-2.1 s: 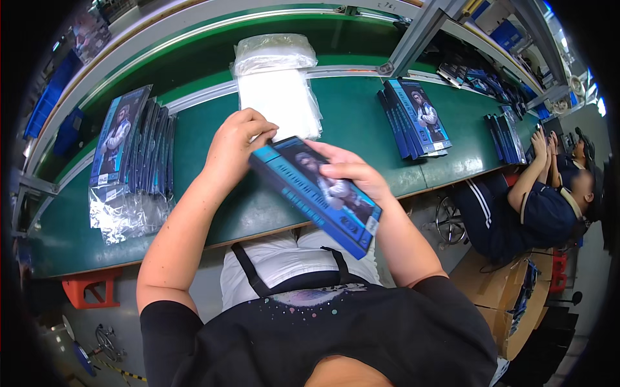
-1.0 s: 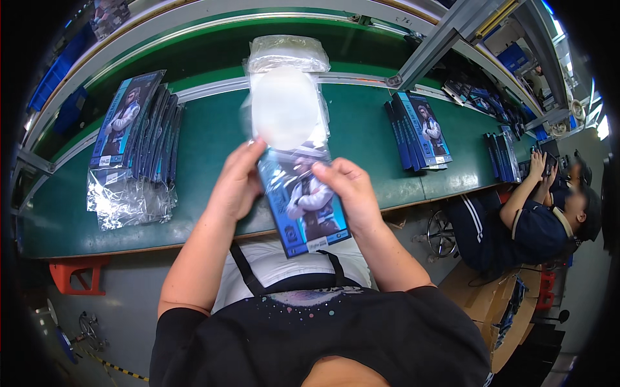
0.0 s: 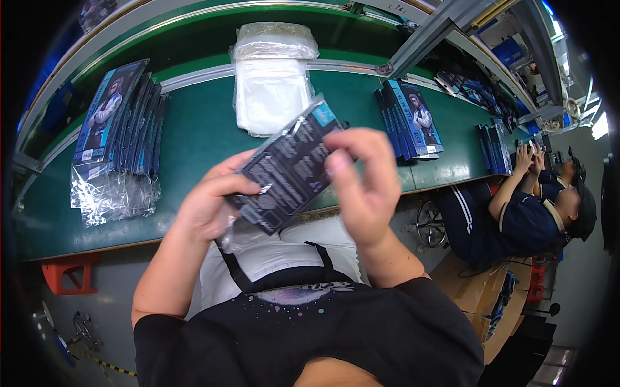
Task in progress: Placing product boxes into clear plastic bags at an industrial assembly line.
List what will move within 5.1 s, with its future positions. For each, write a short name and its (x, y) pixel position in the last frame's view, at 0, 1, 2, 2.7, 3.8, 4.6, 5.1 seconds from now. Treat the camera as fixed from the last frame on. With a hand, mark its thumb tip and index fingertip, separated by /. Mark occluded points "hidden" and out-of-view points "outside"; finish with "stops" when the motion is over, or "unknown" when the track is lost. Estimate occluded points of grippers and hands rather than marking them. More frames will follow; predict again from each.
blue battery box: (288, 169) (91, 117) stops
blue battery box: (418, 118) (418, 118) (298, 166) (298, 176) (296, 185) (348, 134) (292, 165)
clear plastic bag: (281, 176) (90, 124) stops
clear plastic bag: (273, 97) (273, 97) (272, 88) (271, 93) (276, 123) (359, 149) (284, 173)
left hand: (256, 185)/(276, 152) (166, 114)/(167, 97) (248, 124)/(252, 116) (247, 138)/(258, 127) (258, 179)/(269, 160) (315, 193)/(335, 195) (257, 192)/(277, 150)
right hand: (334, 159)/(333, 140) (401, 113)/(436, 102) (298, 136)/(279, 125) (306, 146)/(307, 129) (310, 157)/(314, 151) (416, 148)/(418, 135) (322, 184)/(317, 160)

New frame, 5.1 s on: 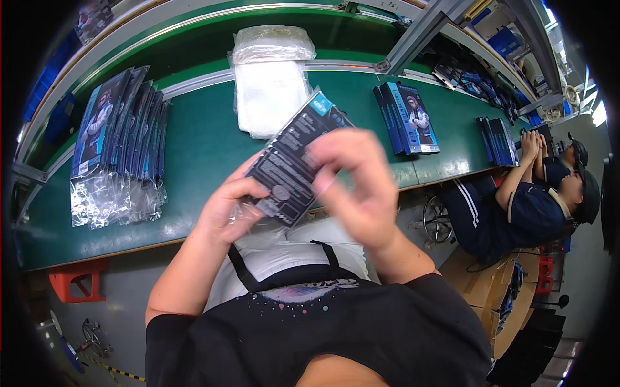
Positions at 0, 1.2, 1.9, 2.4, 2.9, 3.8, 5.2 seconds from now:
blue battery box: (294, 163) (95, 120) (95, 116) (95, 116) (95, 116) (95, 116) hidden
blue battery box: (416, 118) (416, 118) (408, 109) (363, 146) (313, 180) (277, 185) (66, 109)
clear plastic bag: (286, 171) (93, 130) (93, 126) (93, 126) (93, 126) (93, 126) hidden
clear plastic bag: (272, 98) (272, 98) (275, 98) (273, 100) (273, 97) (257, 131) (71, 133)
left hand: (261, 192)/(279, 151) (107, 125)/(104, 106) (250, 135)/(261, 125) (257, 123)/(261, 114) (251, 124)/(256, 123) (251, 134)/(262, 131) (67, 166)/(50, 105)
right hand: (324, 180)/(317, 157) (415, 99)/(405, 108) (389, 109)/(422, 95) (369, 127)/(347, 119) (315, 148)/(297, 130) (292, 164)/(302, 174) (356, 120)/(345, 127)

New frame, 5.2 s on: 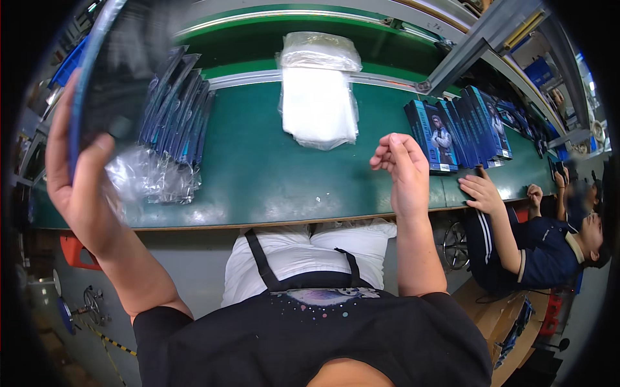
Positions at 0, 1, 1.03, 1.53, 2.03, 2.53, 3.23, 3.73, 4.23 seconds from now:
blue battery box: (118, 77) (134, 86) stops
blue battery box: (438, 137) (427, 135) (431, 131) (343, 201) (346, 183) (340, 192) (323, 195) (388, 127) (338, 177)
clear plastic bag: (319, 107) (322, 106) (323, 105) (324, 104) (324, 99) (324, 104) (309, 139) (388, 150) (328, 183)
left hand: (112, 131)/(102, 70) (302, 140)/(315, 132) (303, 138)/(315, 130) (304, 136)/(309, 127) (289, 132)/(297, 128) (287, 147)/(304, 135) (299, 144)/(309, 142) (346, 200)/(362, 194) (292, 189)/(318, 154)
right hand: (396, 137)/(385, 143) (412, 150)/(443, 130) (412, 148)/(444, 128) (359, 170)/(337, 145) (356, 158)/(345, 137) (351, 166)/(349, 146) (335, 184)/(340, 187) (407, 169)/(436, 134) (377, 192)/(378, 168)

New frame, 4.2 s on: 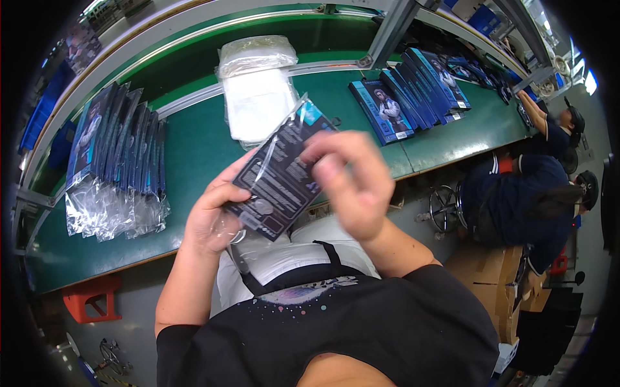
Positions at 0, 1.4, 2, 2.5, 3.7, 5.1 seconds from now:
blue battery box: (286, 169) (118, 103) (98, 131) (87, 143) hidden hidden
blue battery box: (384, 111) (384, 111) (384, 111) (384, 111) (384, 111) (354, 162)
clear plastic bag: (278, 178) (120, 117) (100, 144) (89, 157) hidden hidden
stack of bagged blue boxes: (118, 161) (122, 164) (110, 188) (107, 195) stops
left hand: (246, 192)/(266, 153) (87, 135)/(123, 133) (77, 180)/(100, 166) (113, 225)/(101, 221) outside (249, 153)/(253, 145)
right hand: (323, 173)/(317, 149) (136, 97)/(161, 113) (134, 113)/(154, 132) (320, 145)/(331, 128) (319, 164)/(328, 147) (355, 139)/(325, 140)

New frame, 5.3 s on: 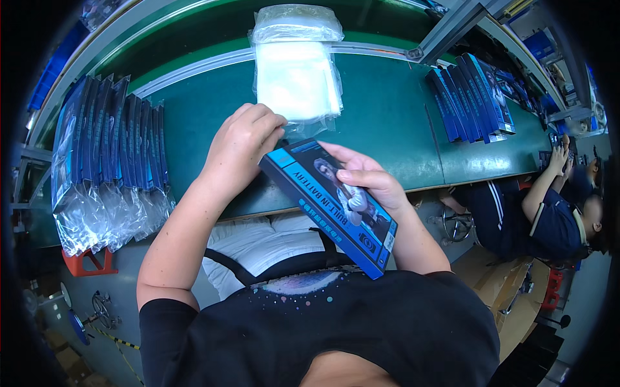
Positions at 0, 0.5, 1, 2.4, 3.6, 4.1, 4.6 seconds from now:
blue battery box: (332, 206) (328, 211) (328, 183) (430, 109) (277, 69) (293, 157) (254, 159)
clear plastic bag: (297, 87) (298, 85) (296, 85) (420, 132) (274, 98) (282, 164) (245, 170)
left hand: (276, 134)/(283, 123) (276, 134)/(279, 126) (268, 129)/(272, 125) (321, 143)/(341, 142) (235, 105)/(262, 86) (226, 193)/(257, 138) (192, 225)/(210, 151)
right hand: (344, 171)/(314, 149) (335, 179)/(306, 153) (333, 153)/(325, 129) (449, 102)/(449, 88) (292, 176)/(290, 173) (358, 104)/(356, 112) (328, 99)/(314, 96)

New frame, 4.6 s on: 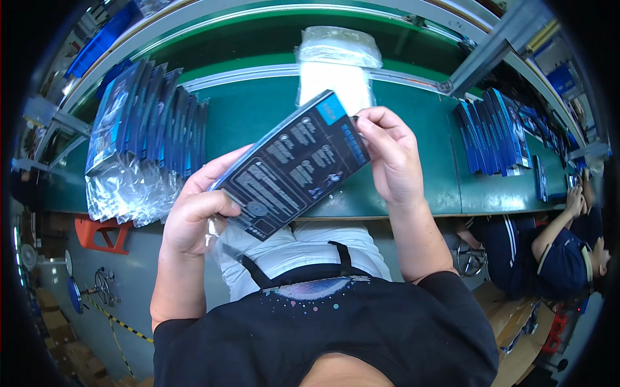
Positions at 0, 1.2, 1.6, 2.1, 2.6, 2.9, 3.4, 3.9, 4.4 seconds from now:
blue battery box: (291, 167) (105, 115) stops
blue battery box: (513, 128) (513, 128) (506, 125) (477, 113) (435, 157) (358, 172) (358, 172) (348, 178) (348, 176)
clear plastic bag: (281, 176) (102, 126) stops
clear plastic bag: (335, 82) (335, 82) (335, 82) (335, 82) (341, 103) (341, 92) (338, 93) (335, 99) (340, 119)
stack of blue battery boxes: (492, 134) (492, 134) (485, 133) (457, 124) stops
left hand: (229, 212)/(257, 151) (267, 142)/(276, 117) (311, 139)/(327, 126) (317, 125)/(329, 112) (321, 126)/(327, 117) (315, 118)/(321, 112) (310, 127)/(314, 123) (304, 139)/(315, 125) (314, 153)/(314, 134)
right hand: (367, 122)/(356, 117) (543, 169)/(522, 163) (517, 140)/(506, 136) (482, 105)/(483, 111) (461, 151)/(445, 118) (370, 148)/(344, 130) (369, 151)/(367, 130) (365, 158)/(370, 140) (372, 159)/(376, 163)

